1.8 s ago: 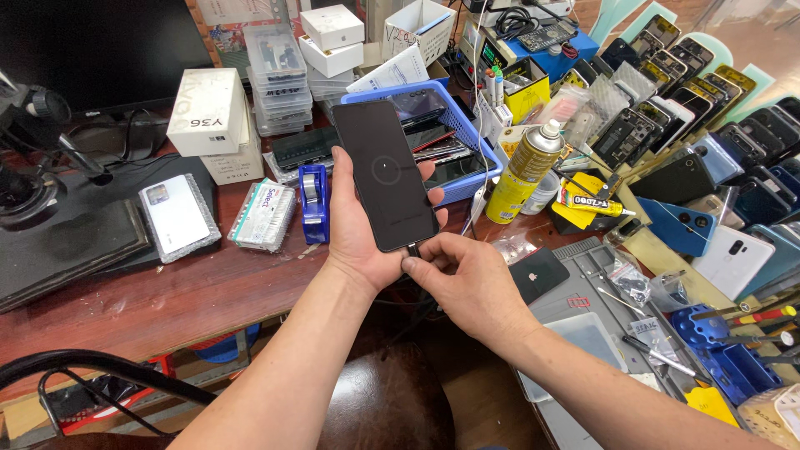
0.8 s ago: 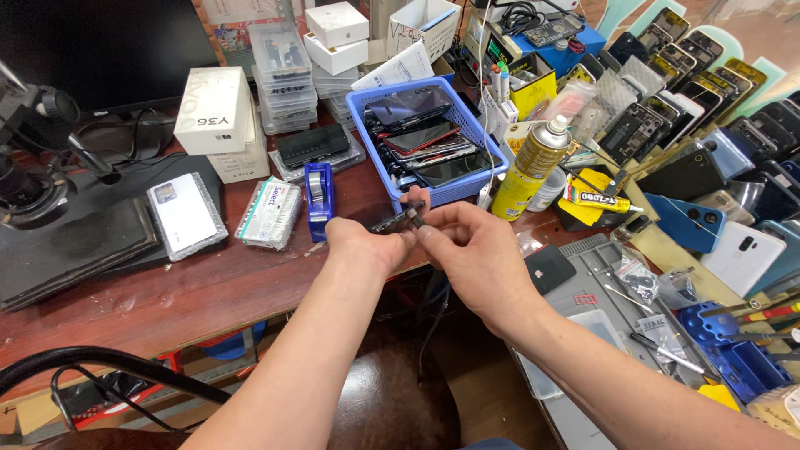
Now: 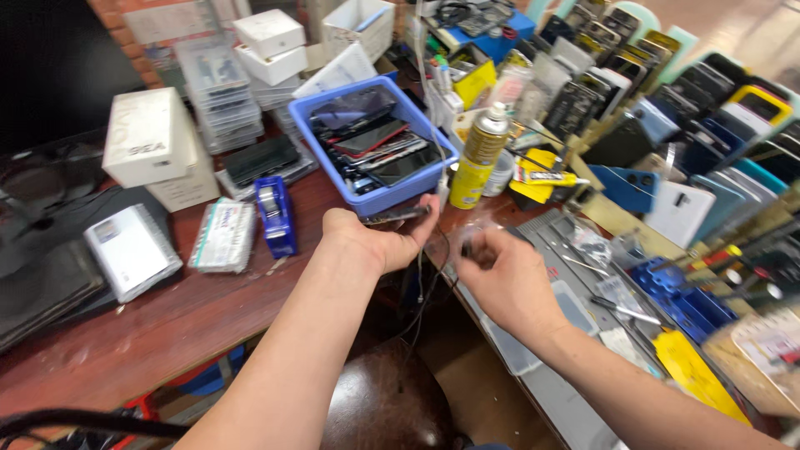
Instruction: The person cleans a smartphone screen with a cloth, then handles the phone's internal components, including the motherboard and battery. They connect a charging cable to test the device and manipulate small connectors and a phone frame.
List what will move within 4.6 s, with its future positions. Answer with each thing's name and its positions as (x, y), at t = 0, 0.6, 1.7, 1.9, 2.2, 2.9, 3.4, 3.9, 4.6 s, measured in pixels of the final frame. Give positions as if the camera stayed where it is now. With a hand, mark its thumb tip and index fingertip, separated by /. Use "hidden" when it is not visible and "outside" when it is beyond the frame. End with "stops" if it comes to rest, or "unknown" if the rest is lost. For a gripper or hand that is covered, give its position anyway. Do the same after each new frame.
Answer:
black smartphone with exposed internals: (395, 215) outside outside outside hidden hidden hidden hidden hidden
left hand: (362, 200)/(409, 182) outside/(791, 422) outside unknown
right hand: (460, 266)/(466, 253) outside outside unknown

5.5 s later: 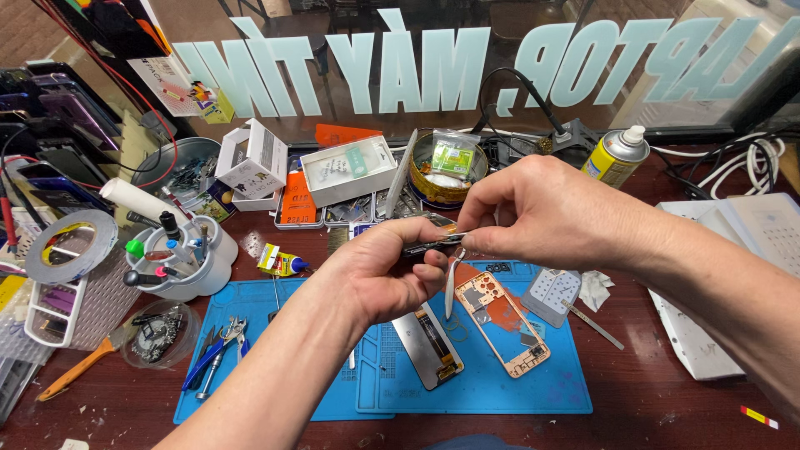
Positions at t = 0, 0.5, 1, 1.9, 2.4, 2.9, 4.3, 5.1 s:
black smartphone with exposed internals: (431, 245) (427, 236) (431, 237) (428, 242) (429, 245) (426, 239) (423, 221) (428, 240)
curved metal tweezers: (458, 235) (457, 226) (460, 225) (457, 232) (454, 237) (447, 222) (454, 207) (451, 234)
left hand: (443, 231)/(441, 236) (436, 225)/(439, 230) (438, 227)/(441, 231) (440, 232)/(442, 236) (437, 234)/(439, 240) (435, 227)/(442, 232) (434, 204)/(441, 210) (442, 227)/(438, 233)
right hand: (464, 247)/(467, 232) (465, 236)/(451, 218) (465, 236)/(452, 219) (457, 239)/(459, 234) (461, 245)/(461, 233) (465, 227)/(454, 220) (471, 216)/(455, 204) (455, 239)/(456, 220)

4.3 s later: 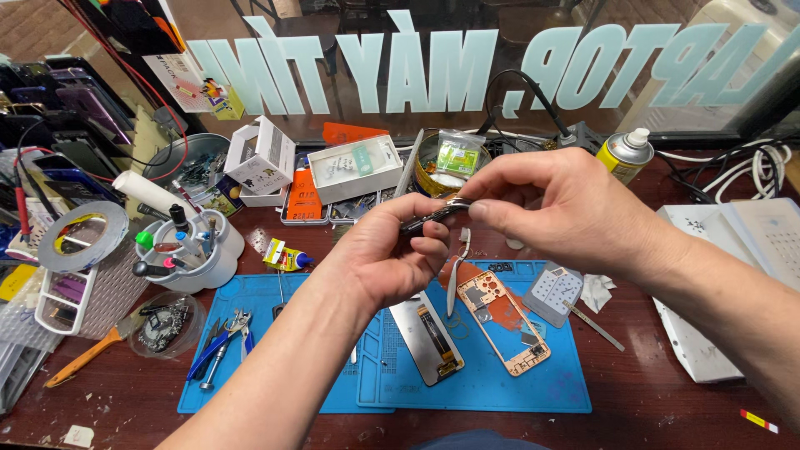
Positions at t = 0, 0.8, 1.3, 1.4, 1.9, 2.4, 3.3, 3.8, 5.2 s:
black smartphone with exposed internals: (429, 217) (433, 236) (431, 228) (432, 227) (433, 231) (435, 236) (433, 230) (435, 233) (436, 226)
curved metal tweezers: (460, 201) (457, 228) (454, 219) (455, 212) (459, 218) (459, 226) (458, 219) hidden (464, 216)
left hand: (440, 201)/(447, 207) (448, 223)/(443, 230) (446, 215)/(443, 222) (444, 214)/(444, 221) (446, 219)/(441, 228) (447, 225)/(443, 231) (446, 218)/(445, 225) (453, 222)/(450, 227) (444, 211)/(447, 219)
right hand: (477, 211)/(461, 200) (460, 235)/(461, 216) (462, 223)/(469, 225) (468, 215)/(474, 222) (464, 223)/(471, 214) (463, 232)/(472, 217) (467, 221)/(480, 222) (466, 227)/(484, 215) (479, 220)/(458, 207)

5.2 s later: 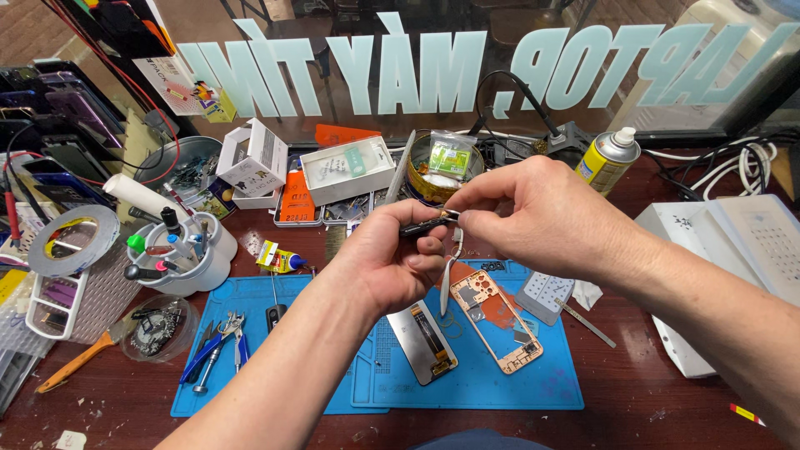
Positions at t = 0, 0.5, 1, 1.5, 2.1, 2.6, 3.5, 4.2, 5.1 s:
black smartphone with exposed internals: (426, 225) (426, 229) (431, 234) (426, 220) (428, 231) (435, 214) (447, 313) (764, 267) (737, 264)
curved metal tweezers: (450, 214) (450, 222) (449, 229) (447, 211) (452, 225) (452, 197) (543, 367) stops
left hand: (433, 210)/(436, 218) (435, 217)/(436, 225) (440, 223)/(438, 231) (438, 209)/(438, 215) (438, 219)/(438, 225) (444, 212)/(443, 221) (437, 351)/(451, 327) (713, 278)/(712, 270) (631, 270)/(621, 279)
right hand: (466, 218)/(446, 205) (459, 229)/(451, 214) (457, 235)/(459, 222) (466, 215)/(458, 211) (458, 233)/(454, 222) (479, 199)/(467, 191) (556, 313)/(561, 318) outside outside

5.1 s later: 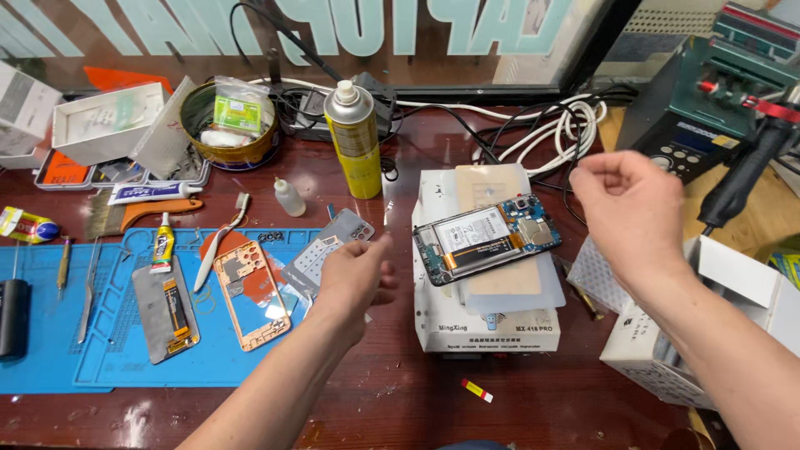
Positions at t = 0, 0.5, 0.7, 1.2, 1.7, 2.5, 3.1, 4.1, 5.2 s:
peach phone frame: (251, 295) (251, 295) (251, 295) (251, 295) (264, 276) (175, 311) (195, 311) (130, 318) (178, 325)
left hand: (386, 242)/(385, 251) (244, 296)/(239, 293) (201, 302)/(194, 302) (195, 304)/(198, 305) (228, 323)/(230, 320) (138, 276)/(192, 273) (166, 268)/(212, 279) (110, 290)/(150, 284) (149, 286)/(185, 268)
right hand: (572, 166)/(575, 161) (324, 269)/(328, 275) (324, 289)/(329, 290) (289, 298)/(299, 300) (320, 287)/(330, 290) (251, 313)/(261, 318) (318, 309)/(324, 317) (244, 280)/(248, 272) (214, 292)/(227, 289)

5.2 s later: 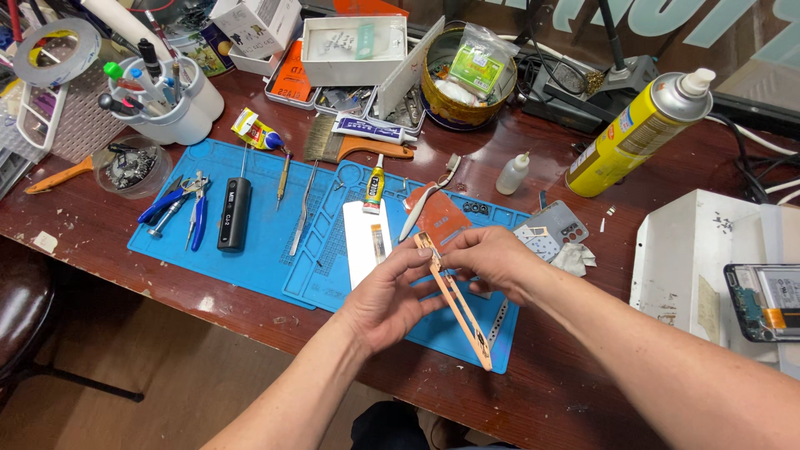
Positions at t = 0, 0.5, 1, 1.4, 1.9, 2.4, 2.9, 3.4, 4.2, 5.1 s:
peach phone frame: (454, 300) (480, 296) (487, 300) (487, 309) (506, 310) (508, 350) (525, 344) (554, 349) (560, 338) (443, 269)
left hand: (425, 249)/(439, 236) (455, 242)/(465, 234) (464, 243)/(477, 236) (478, 250)/(491, 245) (495, 249)/(503, 253) (522, 292)/(526, 292) (526, 285)/(533, 294) (556, 291)/(558, 297) (567, 282)/(563, 281) (403, 218)/(423, 221)
right hand: (438, 262)/(446, 262) (470, 251)/(470, 257) (477, 245)/(479, 250) (481, 253)/(480, 256) (502, 259)/(500, 259) (511, 295)/(504, 291) (527, 301)/(520, 289) (546, 299)/(541, 284) (555, 279)/(549, 268) (449, 245)/(446, 254)

